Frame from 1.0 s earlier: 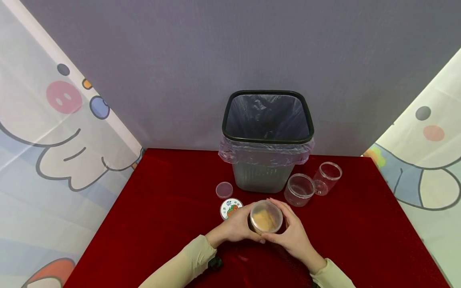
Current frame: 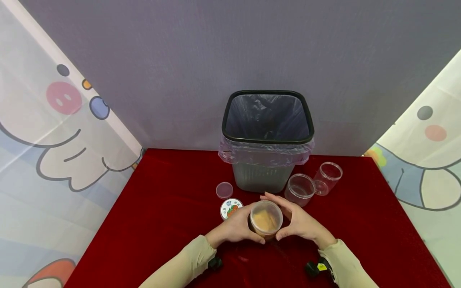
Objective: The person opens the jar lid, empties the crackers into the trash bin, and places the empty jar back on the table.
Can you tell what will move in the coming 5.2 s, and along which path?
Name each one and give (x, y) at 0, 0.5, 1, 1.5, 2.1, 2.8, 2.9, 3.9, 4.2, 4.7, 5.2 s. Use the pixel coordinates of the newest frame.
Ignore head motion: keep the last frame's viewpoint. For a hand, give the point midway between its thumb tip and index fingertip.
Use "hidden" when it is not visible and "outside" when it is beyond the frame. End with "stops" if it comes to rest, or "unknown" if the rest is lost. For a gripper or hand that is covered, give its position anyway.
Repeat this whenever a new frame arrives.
large translucent jar lid: (267, 217) (266, 217) (266, 216) (266, 216) (266, 216) (266, 216) (266, 216) (266, 216) (266, 216) (266, 216) (276, 206)
right hand: (271, 218) (275, 218) (268, 220) (266, 219) (266, 219) (272, 218) (272, 219) (267, 220) (266, 219) (268, 217) (278, 210)

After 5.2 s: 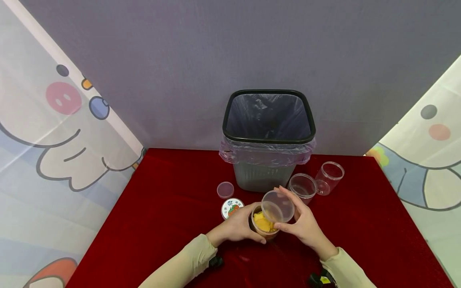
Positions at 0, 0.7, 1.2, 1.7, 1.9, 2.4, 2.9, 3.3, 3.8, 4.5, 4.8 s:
large translucent jar lid: (277, 206) (303, 215) (326, 215) (337, 212) (335, 212) (331, 214) (331, 217) stops
right hand: (280, 210) (306, 219) (330, 218) (341, 213) (339, 213) (336, 215) (337, 213) (345, 208) (349, 190) (332, 152) (321, 140)

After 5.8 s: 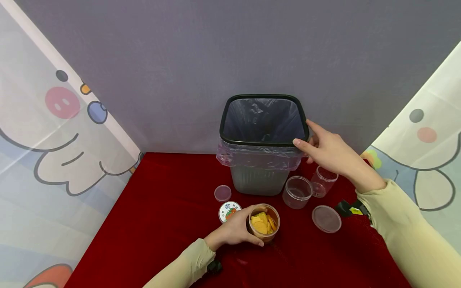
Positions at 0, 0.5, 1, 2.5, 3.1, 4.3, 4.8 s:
clear plastic jar: (264, 223) (264, 223) (264, 223) (231, 199) (203, 171) (198, 128) (214, 111)
yellow crackers: (263, 223) (263, 224) (263, 224) (230, 199) (201, 172) (196, 132) (210, 116)

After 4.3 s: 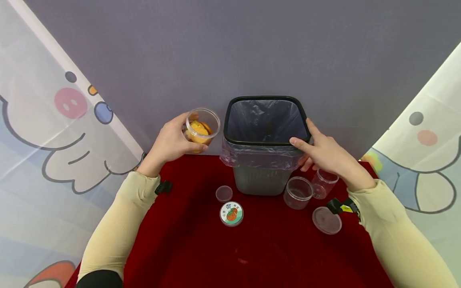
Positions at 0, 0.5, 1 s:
clear plastic jar: (201, 128) (216, 112) (228, 104)
yellow crackers: (199, 131) (213, 116) (222, 109)
left hand: (201, 131) (214, 113) (223, 104)

